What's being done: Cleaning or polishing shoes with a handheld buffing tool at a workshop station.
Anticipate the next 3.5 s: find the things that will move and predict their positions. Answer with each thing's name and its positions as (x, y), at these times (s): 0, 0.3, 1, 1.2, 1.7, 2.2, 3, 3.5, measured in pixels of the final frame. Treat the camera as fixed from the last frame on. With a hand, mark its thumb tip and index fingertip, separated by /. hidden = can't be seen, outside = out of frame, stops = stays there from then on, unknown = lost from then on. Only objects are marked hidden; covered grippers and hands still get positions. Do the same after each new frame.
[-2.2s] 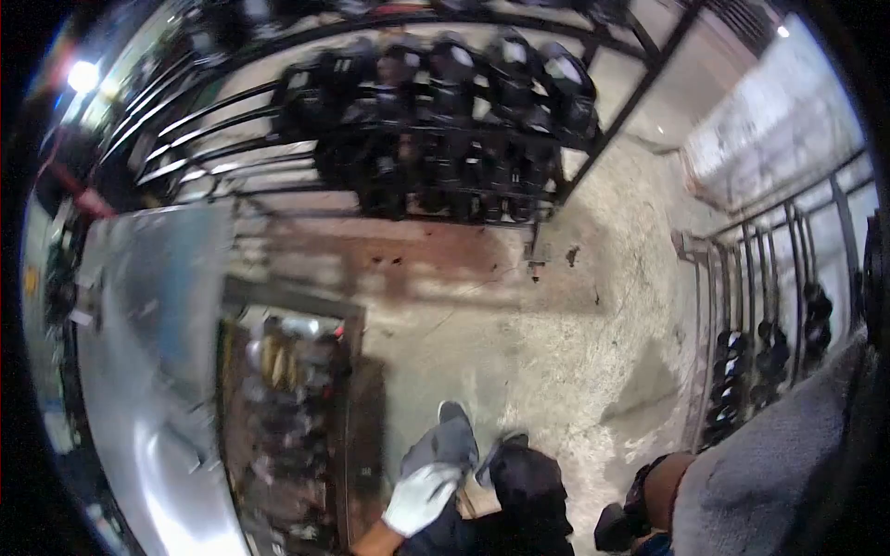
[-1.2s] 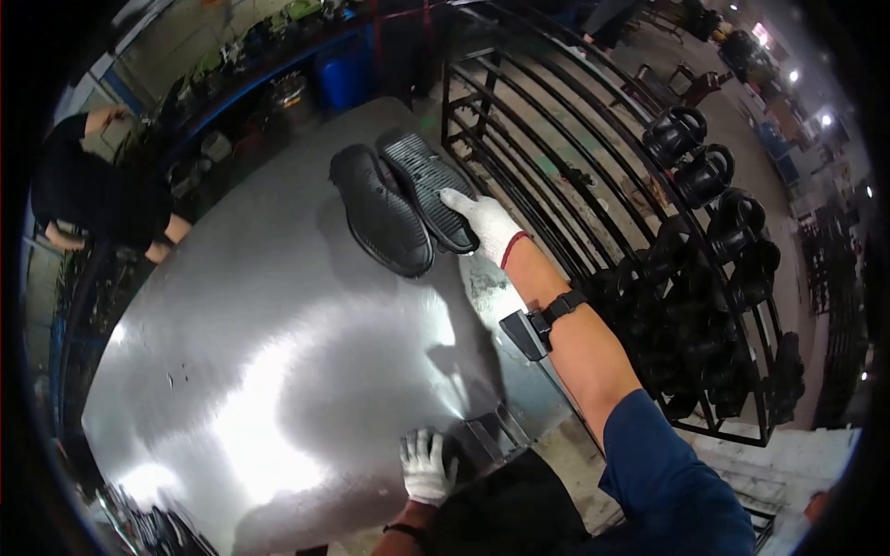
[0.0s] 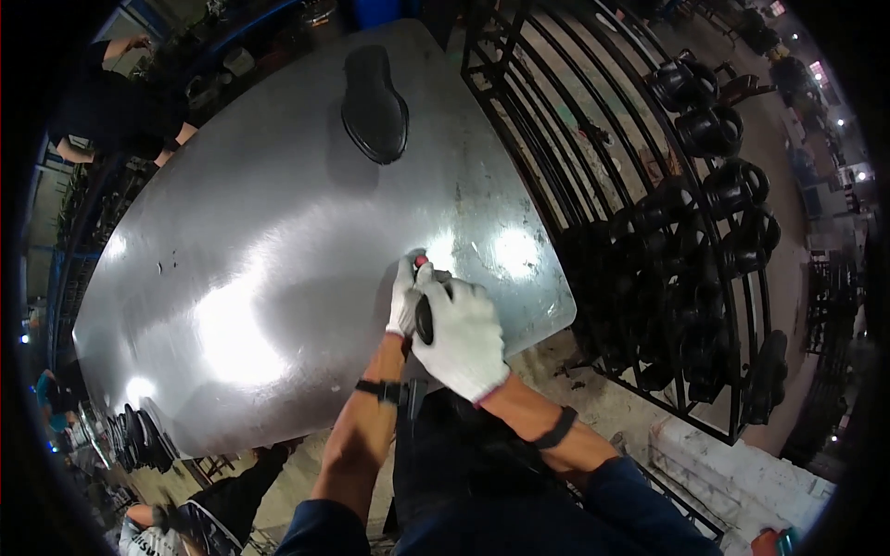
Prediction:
black leather shoe: (427, 317) (530, 440) (494, 272) stops
black leather shoe: (374, 104) (374, 104) (374, 104) (374, 104) (379, 139) (438, 313) (440, 343) (458, 351)
silver metal shoe last: (421, 270) (463, 368) (444, 337) (330, 290) (139, 343) hidden hidden hidden
left hand: (423, 273)/(414, 262) (460, 360)/(456, 343) (421, 315)/(424, 299) (311, 289)/(330, 275) (339, 262)/(322, 244) (406, 262)/(399, 257) (378, 256)/(392, 256) (402, 255)/(415, 246)
right hand: (423, 340)/(428, 295) (541, 463)/(547, 457) (484, 358)/(487, 331) (405, 242)/(418, 228) (393, 171)/(396, 181) (461, 360)/(473, 323) (380, 294)/(406, 260) (409, 306)/(425, 276)

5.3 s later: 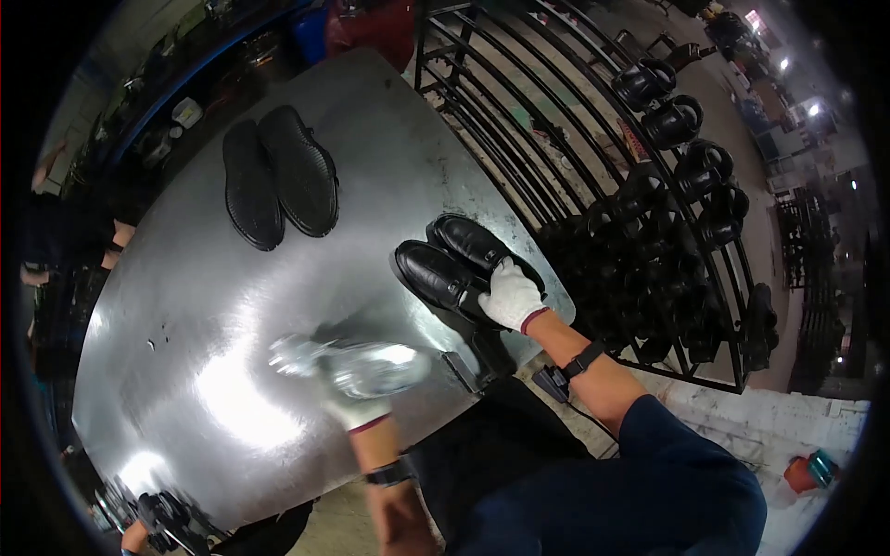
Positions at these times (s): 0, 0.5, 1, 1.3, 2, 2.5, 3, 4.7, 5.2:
black leather shoe: (484, 253) (524, 253) (741, 267) hidden hidden hidden hidden hidden hidden
black leather shoe: (442, 281) (473, 279) (729, 251) hidden hidden hidden hidden hidden hidden
black leather shoe: (299, 170) (299, 170) (299, 170) (284, 164) (446, 348) (489, 387) (493, 279) (498, 266) (498, 266)
black leather shoe: (252, 185) (252, 185) (252, 185) (252, 185) (252, 185) (252, 185) (252, 185) (428, 345) (427, 362)
silver metal shoe last: hidden hidden hidden hidden (372, 304) (465, 340) (470, 371) (141, 445) (141, 445)
left hand: (309, 372)/(320, 350) (349, 384)/(355, 381) (339, 365)/(357, 358) (282, 204)/(292, 192) (385, 289)/(387, 293) (427, 321)/(413, 301) (379, 296)/(390, 283) (372, 302)/(379, 301) (394, 301)/(392, 288)
right hand: (480, 295)/(498, 270) (525, 308)/(525, 302) (737, 243)/(741, 253) (561, 277)/(554, 283) (478, 374)/(464, 337) (479, 400)/(489, 360) (536, 336)/(566, 301) (471, 379)/(462, 332) (428, 375)/(435, 328)

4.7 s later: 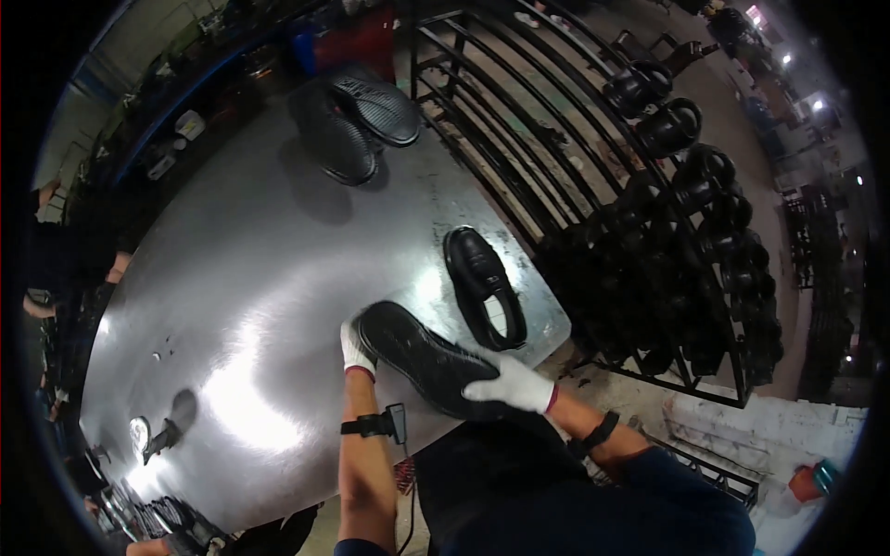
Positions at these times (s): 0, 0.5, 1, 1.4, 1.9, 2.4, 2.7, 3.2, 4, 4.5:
black leather shoe: (484, 286) (484, 286) (484, 286) (484, 286) (488, 255) (536, 274) (536, 226) hidden hidden hidden
black leather shoe: (428, 359) (423, 375) (581, 359) (455, 303) (457, 294) (525, 300) (523, 241) hidden hidden hidden
black leather shoe: (375, 106) (375, 106) (375, 106) (375, 106) (375, 106) (375, 106) (375, 106) (375, 106) (437, 321) (426, 370)
silver metal shoe last: hidden (402, 327) (477, 385) (483, 388) (340, 387) hidden hidden hidden (140, 424) (140, 424)
silver metal shoe last: hidden hidden hidden hidden hidden hidden hidden hidden (361, 284) (409, 326)
left hand: (376, 314)/(384, 314) (394, 316)/(393, 303) (404, 306)/(402, 287) (425, 348)/(418, 330) (289, 393)/(302, 370) (401, 339)/(378, 319) (386, 343)/(365, 336) (405, 340)/(389, 319) (392, 281)/(390, 270) (385, 318)/(383, 307)
right hand: (466, 395)/(461, 347) (422, 390)/(428, 346) (589, 383)/(636, 359) (512, 328)/(517, 296) (488, 305)/(498, 304) (537, 290)/(532, 283) (514, 250)/(520, 249) (490, 196)/(487, 198) (470, 365)/(467, 342) (408, 391)/(407, 344)

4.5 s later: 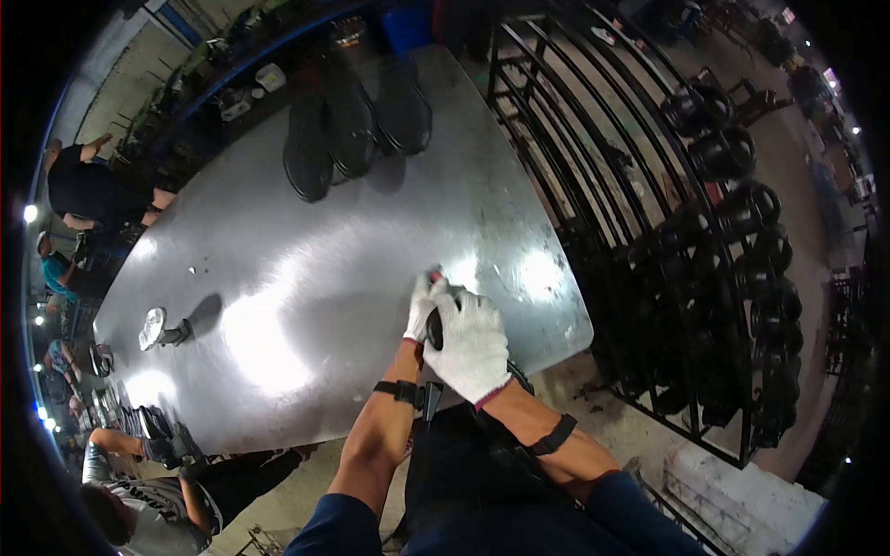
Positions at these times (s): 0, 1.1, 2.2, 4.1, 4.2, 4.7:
black leather shoe: (442, 334) (504, 287) (504, 287) (600, 283) (602, 283) (553, 214)
black leather shoe: (403, 106) (403, 106) (435, 343) (579, 286) (584, 281) (533, 217)
silver metal shoe last: (437, 284) (380, 303) (128, 341) hidden hidden hidden
left hand: (418, 282)/(419, 272) (385, 309)/(404, 296) (446, 291)/(436, 285) (433, 300)/(411, 277) (445, 291)/(423, 269) (445, 283)/(426, 268)
right hand: (419, 349)/(430, 303) (452, 299)/(460, 275) (438, 347)/(465, 296) (594, 281)/(585, 281) (576, 270)/(567, 270) (554, 214)/(554, 217)

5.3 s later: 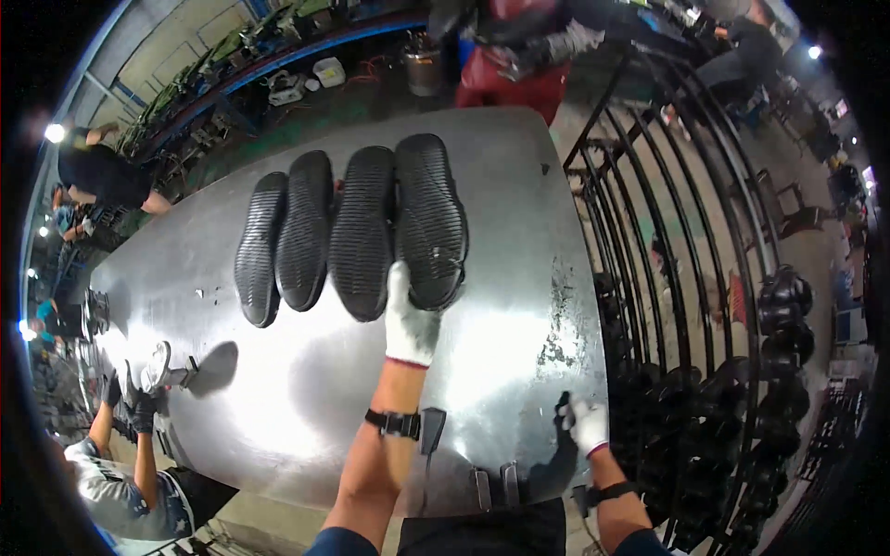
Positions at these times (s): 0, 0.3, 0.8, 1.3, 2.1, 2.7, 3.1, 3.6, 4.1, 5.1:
black leather shoe: (430, 220) (442, 238) (512, 478) (494, 474) outside (523, 461) (523, 461) (564, 437) stops
black leather shoe: (362, 232) (362, 232) (362, 232) (362, 232) (362, 232) (362, 232) (362, 232) (421, 328) (490, 501) outside
silver metal shoe last: hidden hidden hidden hidden (506, 537) (447, 517) (161, 453) stops
silver metal shoe last: hidden hidden hidden hidden hidden hidden hidden hidden (463, 452) (511, 539)
left hand: (401, 263)/(425, 246) (434, 281)/(428, 267) (473, 400)/(476, 394) (472, 404)/(482, 406) (477, 441)/(469, 410) (444, 452)/(459, 434) (296, 405)/(292, 380) (446, 379)/(444, 358) (465, 412)/(467, 409) (485, 528)/(489, 511)
right hand: (582, 387)/(570, 403) (554, 395)/(543, 396) (513, 519)/(521, 482) (458, 476)/(482, 447) outside (492, 478)/(491, 453) (475, 464)/(478, 443) (566, 440)/(583, 403) (506, 534)/(525, 488) outside

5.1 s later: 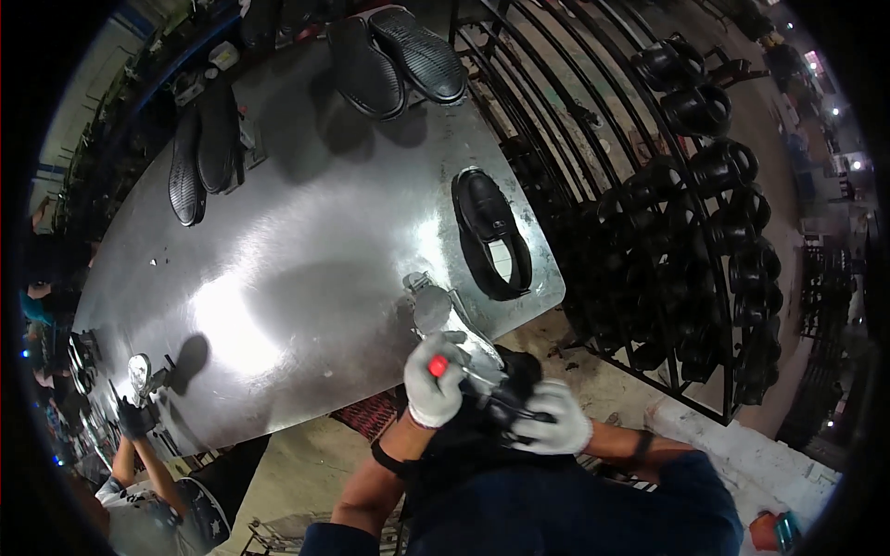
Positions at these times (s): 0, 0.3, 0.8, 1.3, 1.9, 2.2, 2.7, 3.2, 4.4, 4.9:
black leather shoe: (491, 232) (491, 232) (494, 207) (443, 200) (548, 181) hidden hidden hidden hidden hidden
black leather shoe: (512, 403) (537, 286) (450, 234) (416, 240) (527, 191) hidden hidden hidden hidden hidden
black leather shoe: (218, 135) (218, 135) (218, 135) (218, 135) (218, 135) (218, 135) (212, 147) (373, 296) (553, 282) (480, 209)
silver metal shoe last: (456, 341) (437, 323) (407, 323) (118, 382) stops
silver metal shoe last: hidden hidden hidden hidden hidden hidden hidden hidden (456, 330) (418, 297)
left hand: (434, 348)/(426, 318) (397, 241)/(398, 228) (450, 313)/(442, 292) (231, 340)/(239, 324) (324, 320)/(328, 320) (305, 279)/(313, 273) (228, 172)/(233, 167) (314, 300)/(324, 283) (378, 242)/(372, 227) (391, 288)/(406, 274)
right hand: (509, 434)/(509, 419) (542, 329)/(594, 299) (475, 247)/(492, 237) (485, 246)/(493, 244) (547, 203)/(546, 205) (521, 194)/(520, 194) (449, 240)/(445, 248) (412, 297)/(404, 275) (551, 311)/(587, 293) (456, 305)/(455, 281)

